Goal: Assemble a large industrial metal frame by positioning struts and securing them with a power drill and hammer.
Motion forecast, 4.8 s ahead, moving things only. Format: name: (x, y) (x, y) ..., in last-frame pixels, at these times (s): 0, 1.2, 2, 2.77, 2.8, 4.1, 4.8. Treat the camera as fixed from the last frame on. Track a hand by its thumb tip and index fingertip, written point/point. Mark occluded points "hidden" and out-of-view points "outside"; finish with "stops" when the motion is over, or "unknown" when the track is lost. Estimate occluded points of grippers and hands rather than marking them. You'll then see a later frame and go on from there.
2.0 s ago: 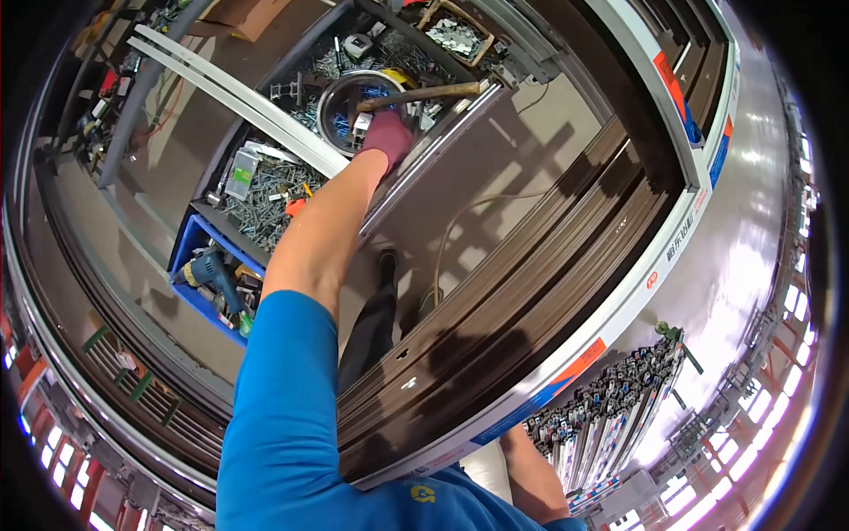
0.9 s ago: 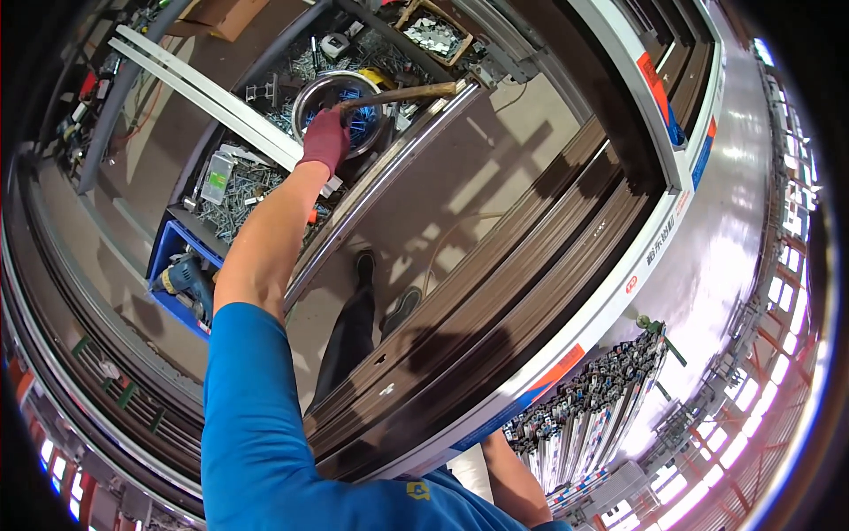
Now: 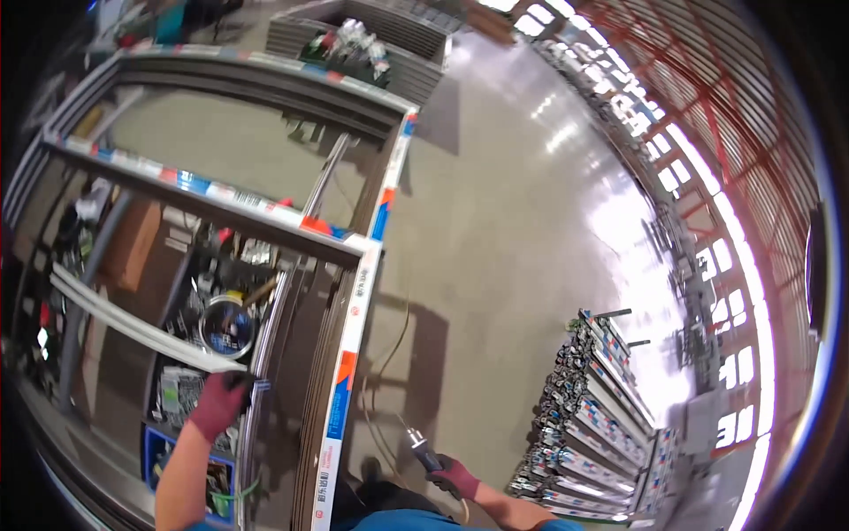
black and silver pneumatic screwdriver: (427, 457) outside outside stops
long blue screw: (261, 388) outside outside outside outside outside outside
long blue screw: (261, 382) outside outside outside outside outside outside
left hand: (250, 389)/(256, 387) outside outside outside outside outside outside
right hand: (427, 475)/(428, 466) outside outside outside outside outside outside

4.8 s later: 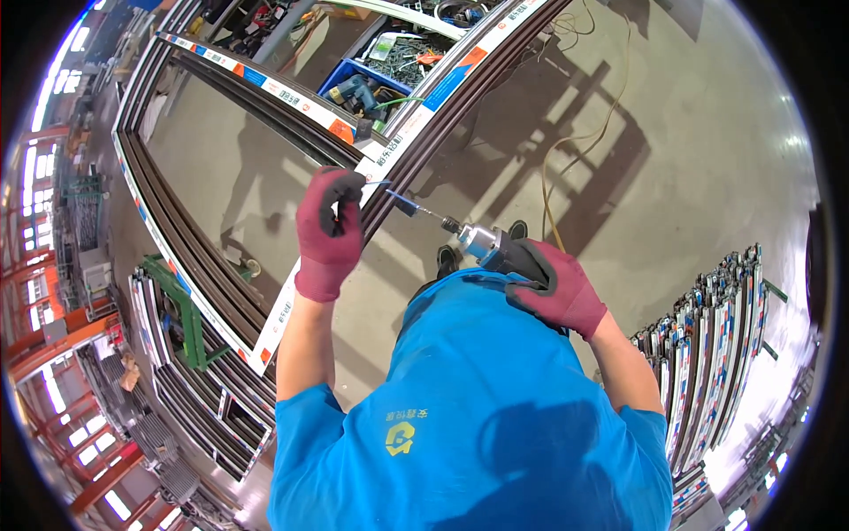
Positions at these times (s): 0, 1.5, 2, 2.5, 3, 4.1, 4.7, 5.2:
black and silver pneumatic screwdriver: (497, 251) (464, 238) (462, 234) (454, 225) (442, 216) (445, 225) (448, 220) (458, 229)
long blue screw: (401, 198) (405, 180) (405, 179) (398, 175) hidden hidden hidden (400, 176)
left hand: (350, 194)/(359, 183) (377, 117)/(390, 108) (376, 121)/(399, 113) (393, 119)/(389, 119) (376, 123)/(389, 111) (411, 126)/(383, 123) (378, 122)/(393, 113) (401, 124)/(383, 121)
right hand: (517, 296)/(521, 246) (475, 279)/(488, 244) (474, 271)/(482, 243) (463, 257)/(476, 229) (449, 253)/(467, 220) (475, 249)/(462, 247) (456, 253)/(465, 226) (467, 263)/(474, 245)

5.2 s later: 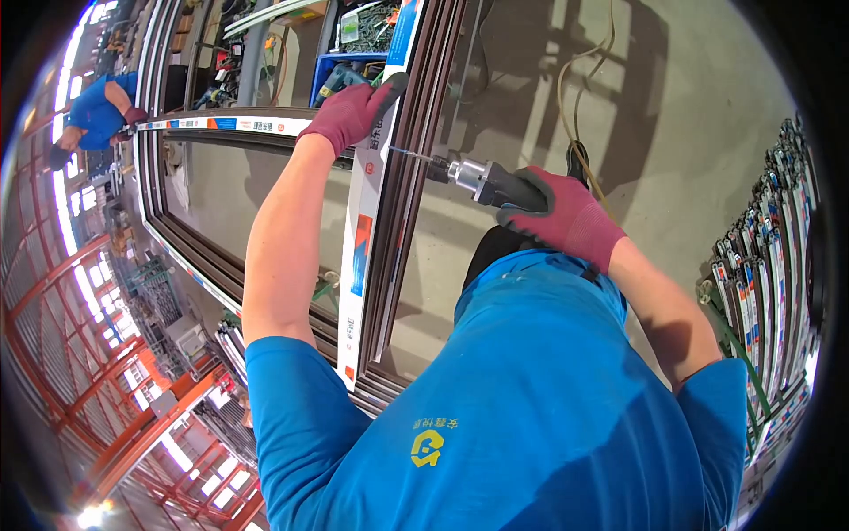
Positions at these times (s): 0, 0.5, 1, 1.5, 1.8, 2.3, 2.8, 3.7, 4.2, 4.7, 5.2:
black and silver pneumatic screwdriver: (491, 183) (500, 185) (498, 176) (492, 171) (485, 170) (475, 172) (477, 170) (515, 235) (530, 228) (530, 197) (529, 192)
long blue screw: hidden hidden hidden hidden hidden hidden hidden (376, 194) (406, 183) (420, 159) (424, 146)
right hand: (513, 220)/(518, 195) (538, 193)/(527, 184) (524, 219)/(521, 169) (519, 210)/(518, 170) (509, 208)/(509, 165) (500, 209)/(502, 169) (498, 210)/(501, 160) (541, 287)/(534, 224) (549, 273)/(550, 211) (555, 235)/(549, 203) (552, 224)/(552, 216)

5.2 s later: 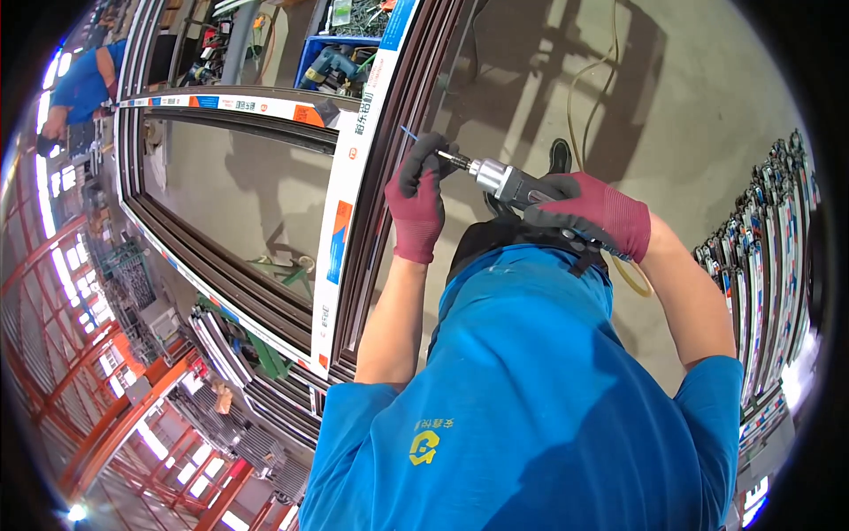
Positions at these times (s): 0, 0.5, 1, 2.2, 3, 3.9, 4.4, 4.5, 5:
black and silver pneumatic screwdriver: (515, 187) (499, 173) (492, 155) (485, 154) (470, 153) (485, 151) (527, 99) (538, 96) (558, 96)
long blue screw: (410, 134) (397, 127) (389, 124) hidden hidden hidden hidden hidden hidden
left hand: (433, 158)/(437, 137) (426, 144)/(427, 124) (418, 140)/(419, 119) (306, 94)/(317, 99) (308, 96)/(315, 101) (295, 89)/(320, 100) (431, 182)/(417, 163) (510, 200)/(496, 174) (568, 200)/(553, 200)
right hand: (537, 220)/(535, 212) (520, 215)/(521, 176) (518, 196)/(519, 151) (504, 186)/(509, 142) (490, 187)/(497, 142) (513, 186)/(512, 147) (553, 135)/(518, 118) (558, 112)/(507, 110) (591, 104)/(516, 99)

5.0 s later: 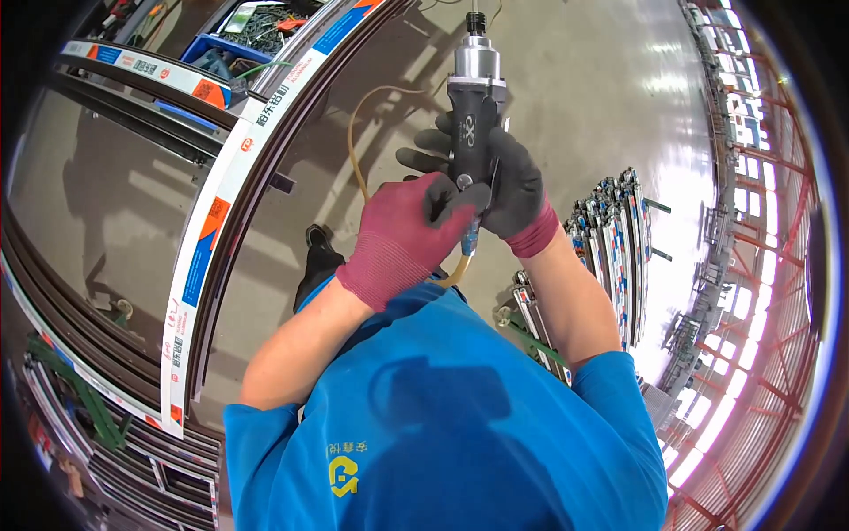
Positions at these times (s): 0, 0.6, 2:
black and silver pneumatic screwdriver: (474, 122) (452, 137) (441, 126)
left hand: (462, 206)/(445, 207) (447, 221)/(432, 202) (410, 183)/(406, 162)
right hand: (506, 130)/(432, 119) (478, 157)/(413, 137) (472, 136)/(389, 121)

